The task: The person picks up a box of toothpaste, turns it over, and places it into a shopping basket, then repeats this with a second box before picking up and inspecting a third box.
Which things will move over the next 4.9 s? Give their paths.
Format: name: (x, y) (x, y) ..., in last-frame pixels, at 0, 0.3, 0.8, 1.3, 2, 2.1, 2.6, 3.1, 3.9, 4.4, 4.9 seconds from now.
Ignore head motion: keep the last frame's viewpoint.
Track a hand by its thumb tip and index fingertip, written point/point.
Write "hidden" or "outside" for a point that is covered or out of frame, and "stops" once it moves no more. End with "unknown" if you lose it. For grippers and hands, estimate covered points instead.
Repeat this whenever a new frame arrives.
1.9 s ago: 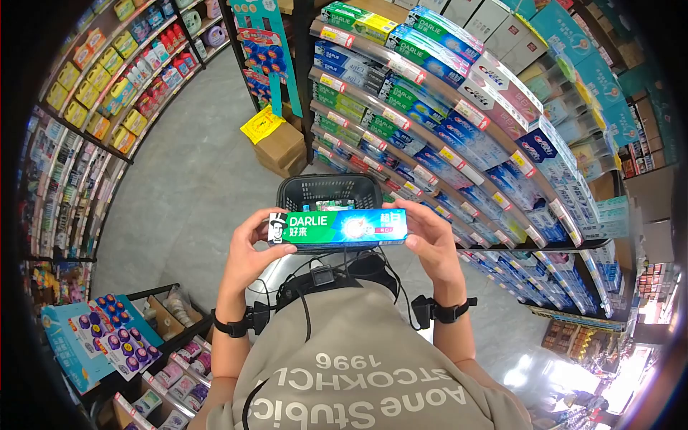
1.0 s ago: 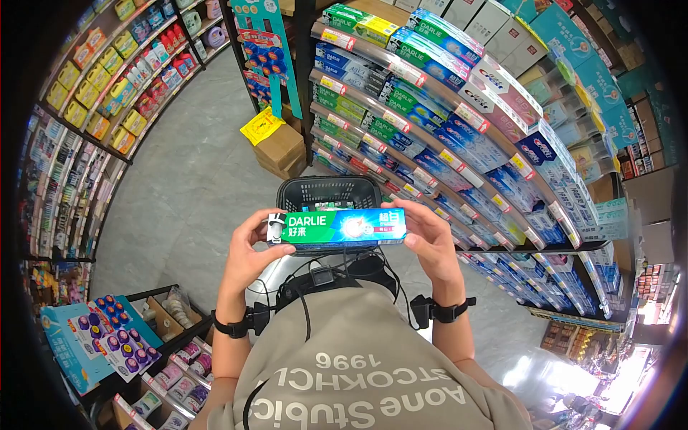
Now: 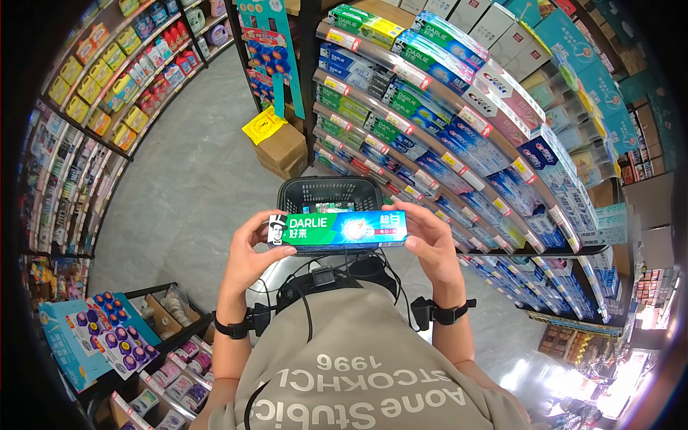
green and blue Darlie toothpaste box: (338, 229) (341, 229) (353, 224) (349, 232) (345, 237) (347, 239) (346, 244) (346, 248) (344, 249) (345, 245) (342, 243)
left hand: (295, 250)/(284, 215) (297, 249)/(288, 214) (305, 244)/(296, 202) (304, 253)/(294, 213) (301, 256)/(290, 215) (302, 258)/(292, 216) (300, 264)/(290, 220) stops
right hand: (405, 242)/(397, 202) (408, 242)/(402, 202) (423, 244)/(412, 201) (419, 248)/(405, 210) (418, 248)/(402, 217) (421, 251)/(403, 219) (419, 254)/(403, 229) (415, 247)/(399, 232) (413, 254)/(400, 235) (412, 249)/(402, 230) (409, 245)/(397, 228)

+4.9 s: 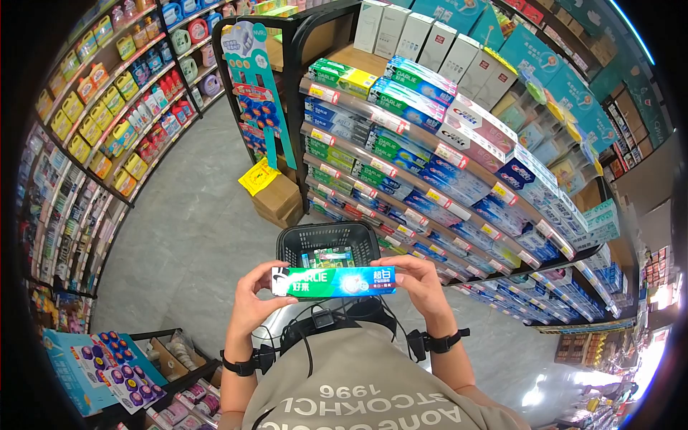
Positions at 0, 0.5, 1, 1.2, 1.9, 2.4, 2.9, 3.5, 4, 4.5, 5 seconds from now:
green and blue Darlie toothpaste box: (333, 282) (332, 279) (331, 273) (330, 272) (312, 273) (317, 272) (317, 271) (317, 270) (320, 269) (337, 270) (332, 267)
left hand: (297, 301)/(286, 266) (289, 294)/(282, 261) (285, 286)/(281, 260) (282, 284)/(280, 259) (266, 294)/(262, 268) (273, 291)/(266, 264) unknown
right hand: (393, 278)/(382, 265) (392, 274)/(380, 260) (394, 265)/(383, 248) (420, 265)/(416, 244) outside outside outside outside (440, 247)/(431, 282) (377, 277)/(383, 230) (356, 250)/(358, 242)

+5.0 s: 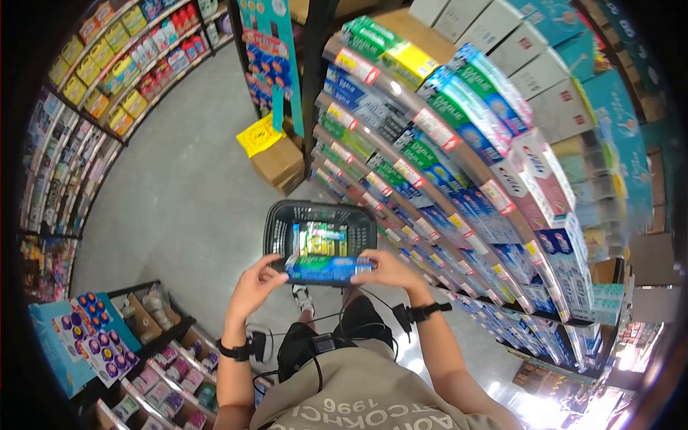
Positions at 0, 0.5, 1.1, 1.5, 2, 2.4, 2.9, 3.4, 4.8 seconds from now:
green and blue Darlie toothpaste box: (323, 269) (344, 267) (341, 240) (315, 227) stops
green and blue Darlie toothpaste box: (493, 85) (493, 85) (493, 85) (493, 85) (493, 85) (493, 85) (487, 75) (490, 68) (481, 93)
left hand: (285, 277)/(280, 261) (278, 286)/(278, 282) (280, 285)/(280, 282) (289, 282)/(290, 279) (269, 257)/(275, 252) (245, 257)/(255, 252) (190, 266)/(201, 263) (210, 261)/(223, 260) (215, 271)/(228, 269)
right hand: (354, 280)/(359, 267) (346, 264)/(355, 268) (347, 239)/(353, 233) (353, 249)/(358, 243) (372, 243)/(374, 242) (504, 124)/(509, 119) (497, 112)/(509, 81) (505, 102)/(521, 65) (487, 131)/(499, 107)

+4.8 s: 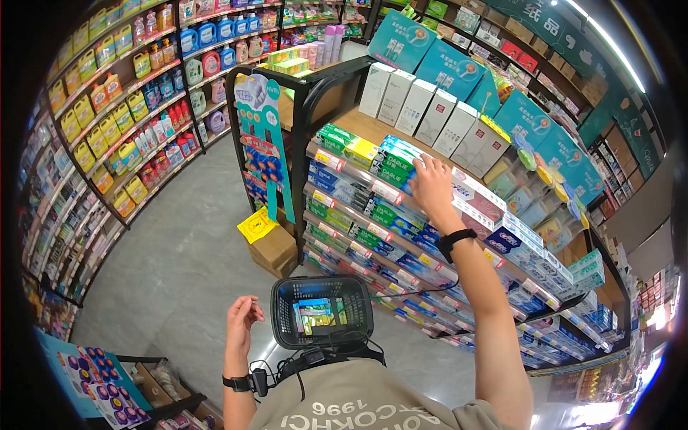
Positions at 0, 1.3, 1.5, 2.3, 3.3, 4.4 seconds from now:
green and blue Darlie toothpaste box: (405, 158) (342, 346) (338, 339) (341, 345) (339, 347) (347, 350)
left hand: (248, 299)/(257, 300) (320, 355)/(315, 327) (312, 352)/(295, 312) (324, 371)/(301, 311) (319, 366)/(305, 337) (325, 369)/(312, 339)
right hand: (415, 180)/(417, 162) (380, 362)/(358, 332) (392, 366)/(370, 316) (364, 366)/(374, 327) (361, 363)/(371, 333) (366, 365)/(382, 334)

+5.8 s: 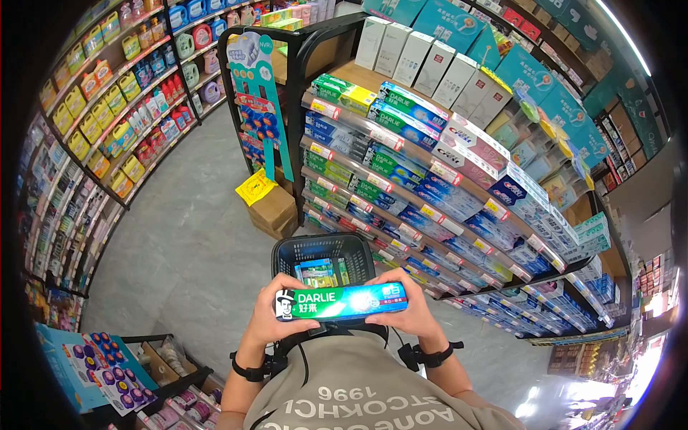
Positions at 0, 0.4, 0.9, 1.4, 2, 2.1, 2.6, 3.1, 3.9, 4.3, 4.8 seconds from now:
green and blue Darlie toothpaste box: (342, 302) (375, 281) (374, 287) (356, 289) (352, 290) (352, 291) (349, 288) (333, 289) (348, 294) (336, 292) (341, 288)
left hand: (319, 324)/(304, 290) (306, 335)/(290, 264) (306, 328)/(294, 272) (303, 317)/(293, 276) (299, 317)/(288, 278) (300, 318)/(289, 279) (299, 313)/(289, 277) (294, 311)/(280, 280) (324, 325)/(316, 275) (285, 309)/(275, 276) (290, 308)/(281, 278)
right hand: (365, 321)/(376, 285) (399, 301)/(413, 269) (398, 304)/(415, 269) (377, 307)/(394, 275) (373, 308)/(388, 275) (374, 308)/(388, 275) (371, 305)/(384, 272) (362, 304)/(364, 273) (343, 314)/(341, 277) (374, 313)/(376, 266) (374, 306)/(382, 262)

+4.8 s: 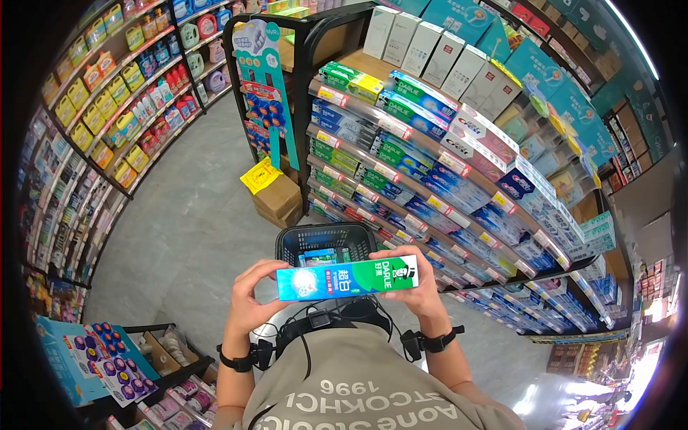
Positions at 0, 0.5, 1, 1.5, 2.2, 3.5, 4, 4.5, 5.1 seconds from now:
left hand: (294, 298)/(286, 266) (296, 304)/(287, 271) (298, 309)/(288, 272) (298, 313)/(287, 274) (297, 314)/(285, 273) (297, 315)/(284, 271) (297, 315)/(284, 272) (299, 316)/(286, 273) (304, 317)/(291, 274)

